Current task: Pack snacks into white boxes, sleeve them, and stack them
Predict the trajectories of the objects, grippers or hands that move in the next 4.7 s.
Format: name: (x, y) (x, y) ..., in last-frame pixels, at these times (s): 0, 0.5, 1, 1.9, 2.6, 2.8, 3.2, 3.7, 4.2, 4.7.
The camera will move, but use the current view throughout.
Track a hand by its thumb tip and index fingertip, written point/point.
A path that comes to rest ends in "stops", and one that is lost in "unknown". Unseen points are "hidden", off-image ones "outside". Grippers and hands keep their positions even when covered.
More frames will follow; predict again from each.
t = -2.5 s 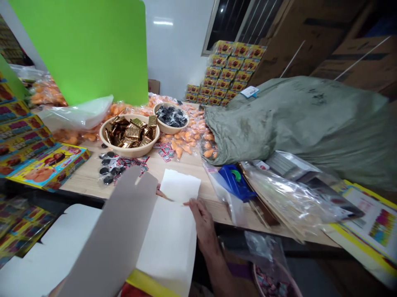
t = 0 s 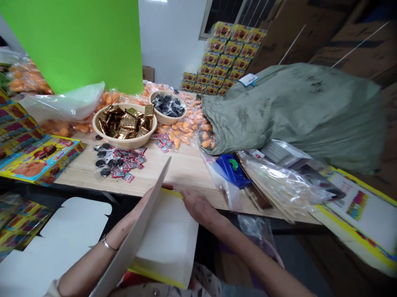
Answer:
white folding box with yellow printed exterior: (158, 235) (184, 181) (188, 163) (181, 157) stops
black disc in clear wrapper: hidden hidden hidden hidden (103, 172) (89, 173) (164, 160) (170, 169) stops
small red-edged sachet: hidden hidden hidden hidden hidden (119, 161) (175, 165) (177, 171) (179, 177) (179, 177)
gold foil packet: hidden hidden hidden hidden hidden hidden hidden (122, 126) (125, 116) (174, 169)
right hand: (186, 197)/(180, 198) (204, 183)/(199, 182) (201, 180)/(202, 176) (128, 179)/(124, 179) (119, 173)/(115, 173) (126, 158)/(121, 159) (178, 164)/(176, 163) (175, 177)/(172, 178) (186, 177)/(180, 171) (191, 182)/(184, 177)

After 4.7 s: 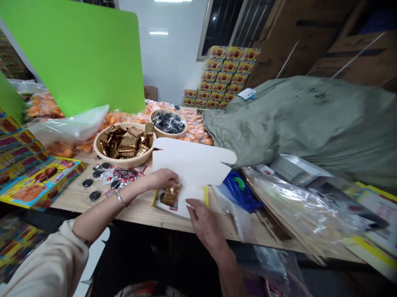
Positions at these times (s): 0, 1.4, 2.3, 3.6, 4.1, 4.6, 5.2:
gold foil packet: (171, 194) (157, 207) stops
wooden skewers in clear wrapper: hidden hidden (194, 200) (170, 208) stops
orange snack pieces in clear wrapping: hidden hidden hidden (213, 153) (210, 139) (260, 131) (180, 202)
left hand: (174, 184)/(176, 186) (146, 195)/(146, 188) (196, 196)/(194, 195) (147, 228)/(158, 215) unknown
right hand: (192, 206)/(185, 201) (334, 189)/(323, 189) unknown

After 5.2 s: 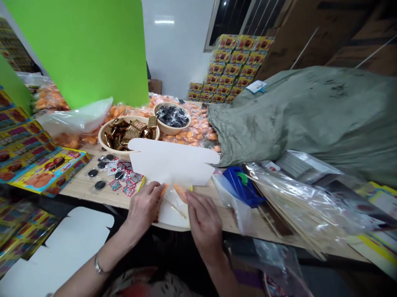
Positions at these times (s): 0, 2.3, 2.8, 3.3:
orange snack pieces in clear wrapping: (181, 193) (187, 200) stops
left hand: (160, 193)/(165, 187) (88, 152)/(87, 151) (94, 131)/(93, 131) (80, 155)/(81, 151)
right hand: (194, 204)/(185, 193) (135, 211)/(127, 209) unknown

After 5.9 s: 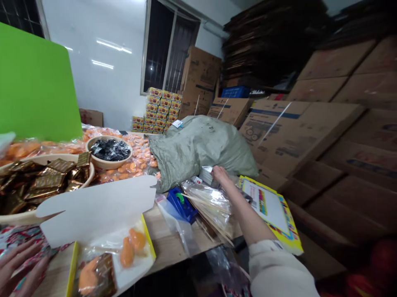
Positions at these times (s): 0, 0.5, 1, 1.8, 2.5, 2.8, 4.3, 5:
white folding box with yellow printed exterior: (109, 237) (109, 237) (109, 237) (109, 237) (114, 261) (119, 261) (115, 263) (110, 236)
silver foil tray: (209, 173) (211, 172) (189, 184) (124, 253) (111, 275) (111, 275) hidden hidden
right hand: (209, 172)/(212, 172) (216, 169)/(216, 171) (205, 190)/(204, 189) (153, 218)/(158, 204) (145, 229)/(139, 221) (146, 243)/(142, 226) (165, 233)/(155, 227) (154, 221)/(146, 212)

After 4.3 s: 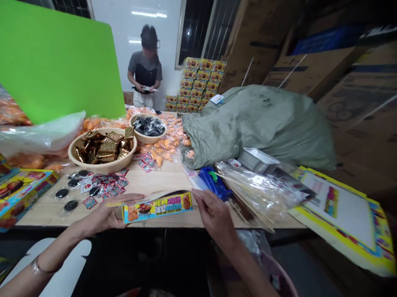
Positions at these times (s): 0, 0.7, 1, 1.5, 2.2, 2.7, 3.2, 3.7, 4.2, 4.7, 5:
white folding box with yellow printed exterior: (158, 207) (151, 189) (147, 185) (145, 186) (150, 185) (152, 184) (150, 182) (153, 180) (164, 181) (165, 185) (164, 185)
left hand: (130, 215)/(142, 198) (134, 202)/(138, 193) (123, 186)/(131, 177) (129, 182)/(125, 192) (130, 187)/(131, 183) (134, 185)/(130, 184) (138, 183)/(135, 180) (138, 193)/(139, 185) (145, 189)/(159, 181) stops
right hand: (199, 198)/(190, 192) (188, 188)/(181, 179) (185, 184)/(180, 174) (184, 184)/(180, 176) (184, 184)/(181, 174) (182, 176)/(181, 174) (175, 178)/(177, 173) (174, 187)/(174, 175) (175, 186)/(171, 178) (225, 184)/(224, 191) (229, 181)/(228, 188)

